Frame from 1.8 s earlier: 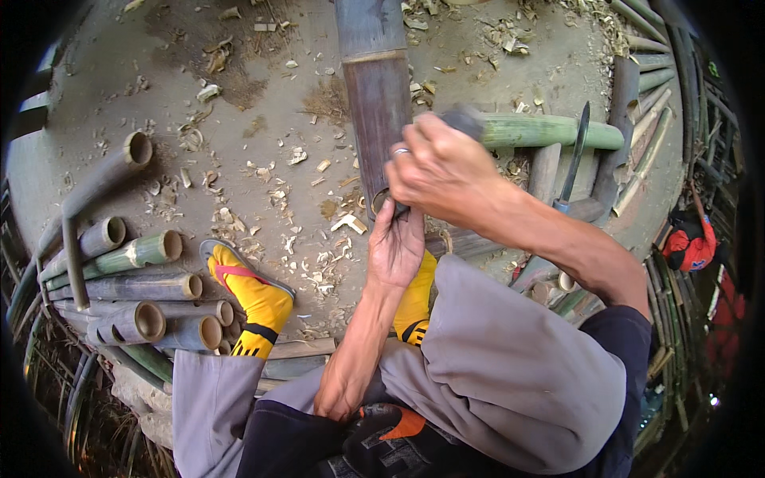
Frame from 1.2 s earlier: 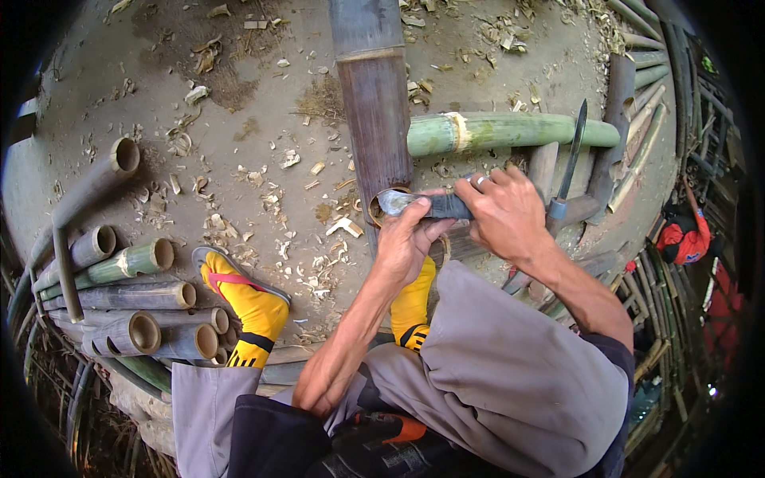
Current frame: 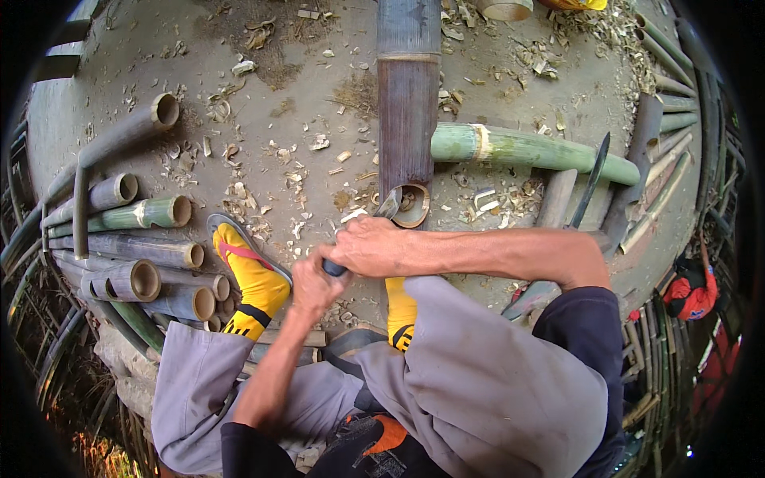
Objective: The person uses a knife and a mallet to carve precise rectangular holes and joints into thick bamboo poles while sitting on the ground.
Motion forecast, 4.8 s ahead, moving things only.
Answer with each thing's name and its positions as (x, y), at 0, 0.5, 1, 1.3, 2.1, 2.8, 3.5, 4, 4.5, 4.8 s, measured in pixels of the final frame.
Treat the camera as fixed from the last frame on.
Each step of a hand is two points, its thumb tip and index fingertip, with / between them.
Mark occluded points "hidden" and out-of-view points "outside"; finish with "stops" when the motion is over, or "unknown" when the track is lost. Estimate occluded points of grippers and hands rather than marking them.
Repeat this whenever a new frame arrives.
curved carving knife with dark wrapped handle: (359, 237) (366, 172) (328, 232) (365, 165) (325, 231) (325, 221) (353, 246) (394, 167) (331, 198) (398, 161)
left hand: (350, 269)/(335, 253) (318, 165)/(326, 153) (305, 258)/(297, 238) (324, 137)/(329, 135) (298, 245)/(304, 220) (284, 225)/(294, 204) (343, 281)/(335, 264) (351, 147)/(361, 135) (299, 208)/(298, 189) (359, 136)/(364, 124)
right hand: (348, 261)/(344, 252) (358, 193)/(369, 154) (331, 243)/(307, 227) (351, 179)/(367, 137) (340, 249)/(331, 218) (337, 237)/(328, 210) (357, 258)/(342, 251) (373, 186)/(385, 153) (351, 209)/(337, 184) (391, 180)/(401, 144)

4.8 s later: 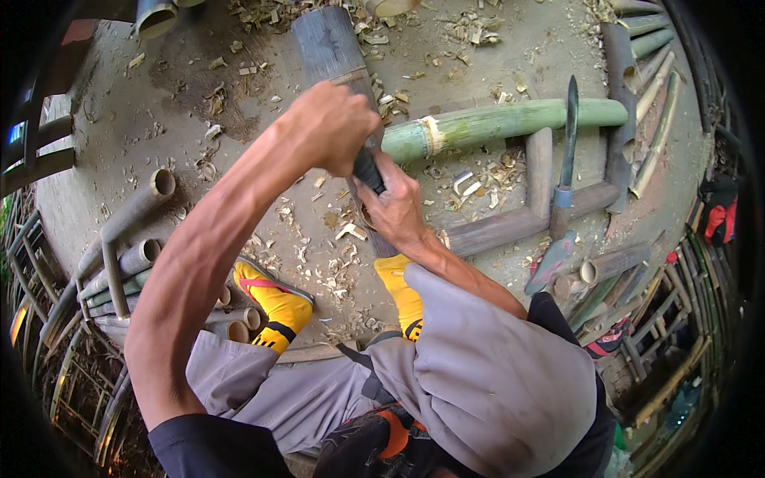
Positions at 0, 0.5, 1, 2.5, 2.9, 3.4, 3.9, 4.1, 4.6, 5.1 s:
curved carving knife with dark wrapped handle: (368, 172) (436, 185) (450, 208) (455, 204) (410, 257) (453, 222) (416, 253) (442, 215) (418, 180) (412, 233)
left hand: (328, 159)/(331, 148) (433, 302)/(405, 241) (431, 196)/(442, 196) (430, 206)/(447, 203) (408, 229)/(414, 244) (433, 217)/(450, 215) (416, 235)/(419, 255) (441, 206)/(450, 216) (406, 202)/(432, 191) (389, 273)/(378, 243)
right hand: (368, 190)/(368, 157) (431, 252)/(436, 209) (476, 228)/(470, 201) (489, 202)/(479, 189) (425, 289)/(428, 267) (488, 223)/(475, 206) (418, 285)/(427, 260) (462, 239)/(465, 215) (442, 180)/(442, 166) (398, 268)/(376, 251)

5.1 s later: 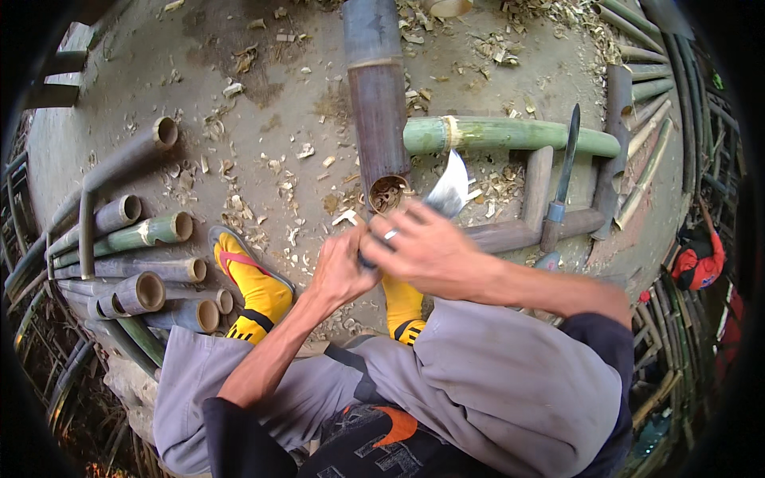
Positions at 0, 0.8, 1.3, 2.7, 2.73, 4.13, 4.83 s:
curved carving knife with dark wrapped handle: (412, 223) (327, 178) (333, 244) (337, 250) (327, 236) (323, 196) (369, 240)
left hand: (382, 265)/(373, 235) (296, 180)/(305, 166) (325, 271)/(316, 257) (316, 268)/(318, 251) (298, 252)/(303, 233) (293, 200)/(292, 185) (379, 292)/(348, 276)
right hand: (398, 255)/(379, 234) (336, 195)/(330, 164) (327, 253)/(309, 250) (346, 254)/(327, 238) (336, 241)/(321, 219) (337, 199)/(323, 178) (408, 244)/(415, 162)

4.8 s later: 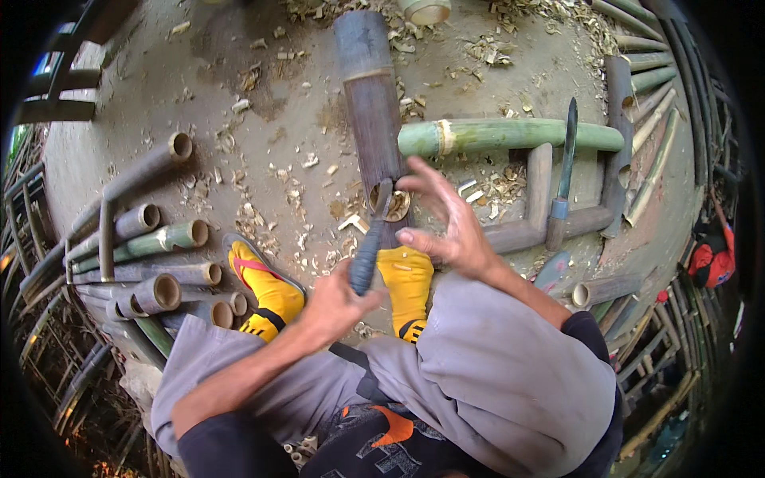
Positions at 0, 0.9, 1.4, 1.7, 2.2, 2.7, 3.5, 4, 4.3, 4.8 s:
curved carving knife with dark wrapped handle: (372, 241) (450, 224) (411, 246) (447, 206) (407, 252) (439, 227) (429, 178) (429, 209) (359, 232) (339, 256)
left hand: (380, 291)/(353, 276) (437, 211)/(454, 210) (410, 227)/(422, 238) (435, 200)/(450, 195) (408, 229)/(413, 247) (428, 217)/(447, 224) (405, 180)/(427, 172) (460, 262)/(450, 228) (318, 260)/(318, 236) (321, 279)/(318, 254)
right hand: (401, 241)/(409, 165) (490, 222)/(445, 206) (427, 273)/(411, 234) (479, 194)/(446, 195) (404, 277)/(403, 248) (467, 248)/(434, 227) (435, 179)/(428, 170) (428, 246)/(429, 210) (362, 249)/(343, 221) (348, 256)/(329, 246)

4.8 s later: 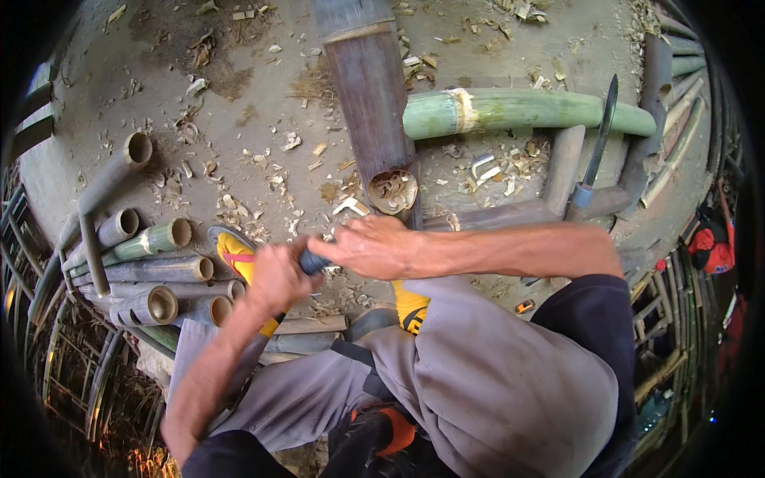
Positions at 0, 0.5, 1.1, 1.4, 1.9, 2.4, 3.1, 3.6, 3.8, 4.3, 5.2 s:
curved carving knife with dark wrapped handle: (335, 250) (381, 261) (367, 160) (322, 214) (436, 224) (425, 202) (443, 224) (434, 231) (416, 232) (447, 168) (340, 171)
left hand: (318, 276)/(312, 246) (386, 289)/(374, 273) (316, 146)/(323, 130) (302, 263)/(289, 253) (452, 217)/(442, 217) (400, 185)/(431, 172) (441, 207)/(452, 215) (430, 214)/(442, 224) (416, 217)/(421, 230) (444, 256)/(419, 193) (295, 163)/(300, 152)
right hand: (346, 252)/(323, 243) (383, 267)/(368, 271) (361, 176)/(362, 137) (391, 224)/(391, 181) (448, 260)/(456, 224) (459, 201)/(459, 184) (465, 248)/(457, 223) (458, 259)/(456, 234) (430, 269)/(437, 246) (455, 253)/(478, 201) (341, 189)/(341, 145)

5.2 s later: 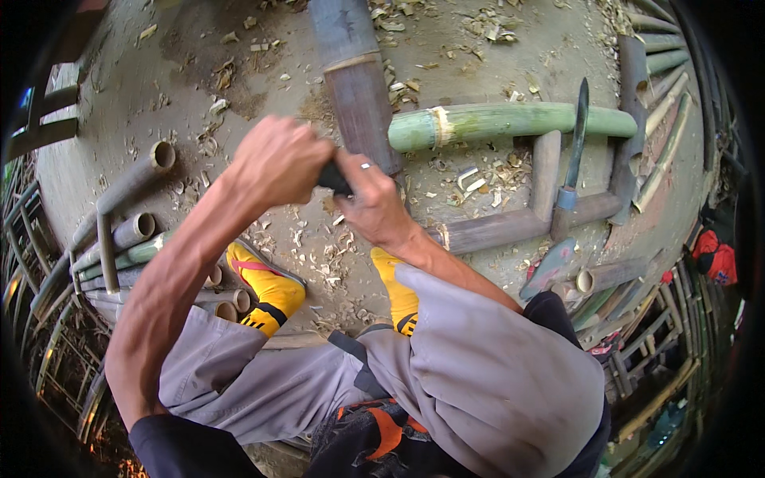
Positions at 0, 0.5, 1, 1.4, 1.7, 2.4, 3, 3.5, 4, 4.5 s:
curved carving knife with dark wrapped handle: (337, 178) (315, 207) (318, 205) (464, 216) (448, 200) (428, 231) (420, 230) (320, 233) (371, 264) (319, 213)
left hand: (300, 169)/(304, 161) (291, 216)/(293, 198) (299, 240)/(289, 227) (454, 274)/(449, 217) (428, 195)/(447, 192) (421, 214)/(442, 223) (427, 271)/(418, 237) (289, 249)/(291, 221) (376, 296)/(364, 281) (286, 225)/(291, 203)
right hand: (338, 194)/(337, 155) (327, 214)/(305, 195) (376, 213)/(388, 156) (475, 244)/(463, 192) (490, 198)/(437, 183) (443, 262)/(426, 227) (418, 272)/(421, 212) (329, 250)/(315, 218) (370, 268)/(367, 263) (327, 210)/(313, 197)

